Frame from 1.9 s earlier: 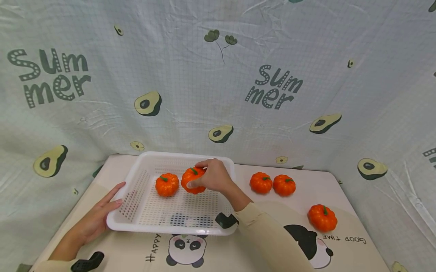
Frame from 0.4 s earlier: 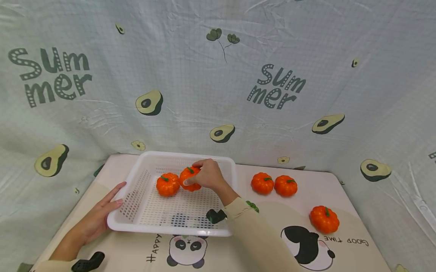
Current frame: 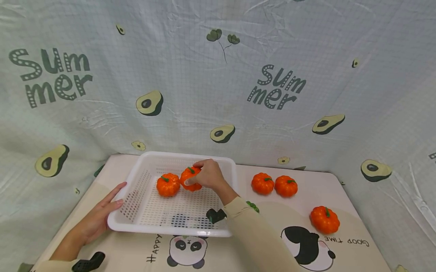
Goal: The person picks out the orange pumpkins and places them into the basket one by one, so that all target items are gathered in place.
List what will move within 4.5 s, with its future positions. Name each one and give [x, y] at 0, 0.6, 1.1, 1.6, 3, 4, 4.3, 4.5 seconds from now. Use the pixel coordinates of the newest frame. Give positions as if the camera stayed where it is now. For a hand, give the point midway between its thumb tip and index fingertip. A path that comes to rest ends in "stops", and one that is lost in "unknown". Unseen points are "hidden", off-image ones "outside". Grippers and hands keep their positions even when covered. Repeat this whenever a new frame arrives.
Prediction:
right hand: [186, 174] [186, 175] [186, 175] [186, 177] [184, 181] [188, 176] [200, 170] [210, 169]

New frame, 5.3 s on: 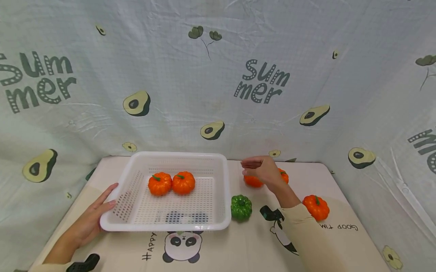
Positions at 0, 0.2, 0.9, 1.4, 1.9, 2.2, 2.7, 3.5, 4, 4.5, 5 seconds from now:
orange toy pumpkin: [316, 208] [316, 208] [316, 208] [316, 208] [316, 208] [314, 207] [313, 204] [305, 201] [295, 198] [285, 195] [277, 193]
right hand: [239, 167] [249, 168] [284, 176] [308, 186] [312, 199] [308, 202] [307, 201] [299, 198] [288, 195] [280, 194] [272, 192]

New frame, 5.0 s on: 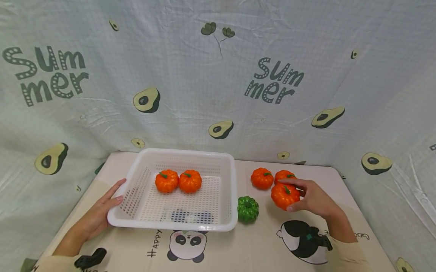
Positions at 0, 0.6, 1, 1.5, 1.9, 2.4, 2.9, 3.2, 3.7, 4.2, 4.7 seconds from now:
orange toy pumpkin: [285, 196] [273, 193] [265, 191] [256, 189] [247, 188] [239, 187] [231, 185] [227, 182] [222, 179] [217, 177] [214, 176]
right hand: [279, 195] [267, 193] [258, 192] [249, 190] [241, 188] [232, 187] [225, 184] [220, 182] [215, 178] [210, 175] [207, 175]

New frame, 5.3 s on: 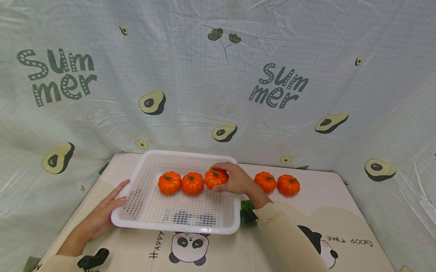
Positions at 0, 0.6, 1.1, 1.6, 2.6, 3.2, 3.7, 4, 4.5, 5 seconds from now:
right hand: [209, 179] [209, 180] [209, 181] [208, 182] [210, 184] [217, 173] [247, 166] [267, 167] [285, 177] [284, 182]

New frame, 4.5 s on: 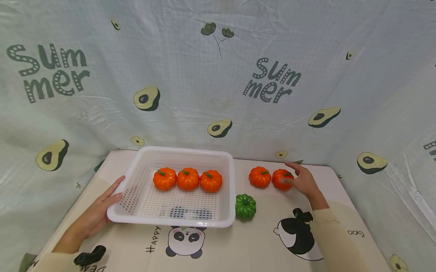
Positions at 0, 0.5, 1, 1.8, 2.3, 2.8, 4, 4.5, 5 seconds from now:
orange toy pumpkin: [283, 180] [283, 179] [284, 176] [279, 171] [270, 172] [261, 172] [236, 174] [225, 177] [213, 179]
right hand: [280, 172] [279, 177] [281, 174] [276, 168] [267, 169] [257, 170] [232, 174] [220, 176] [209, 176]

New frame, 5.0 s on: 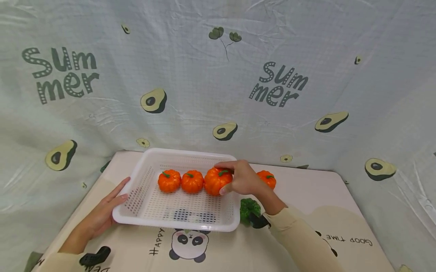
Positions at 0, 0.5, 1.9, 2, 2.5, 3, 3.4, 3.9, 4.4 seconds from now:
orange toy pumpkin: [219, 181] [208, 183] [182, 191] [181, 192] [174, 194] [171, 198] [169, 200] [168, 204] [168, 206]
right hand: [214, 179] [202, 182] [177, 192] [176, 193] [171, 195] [167, 197] [166, 201] [163, 204] [165, 207]

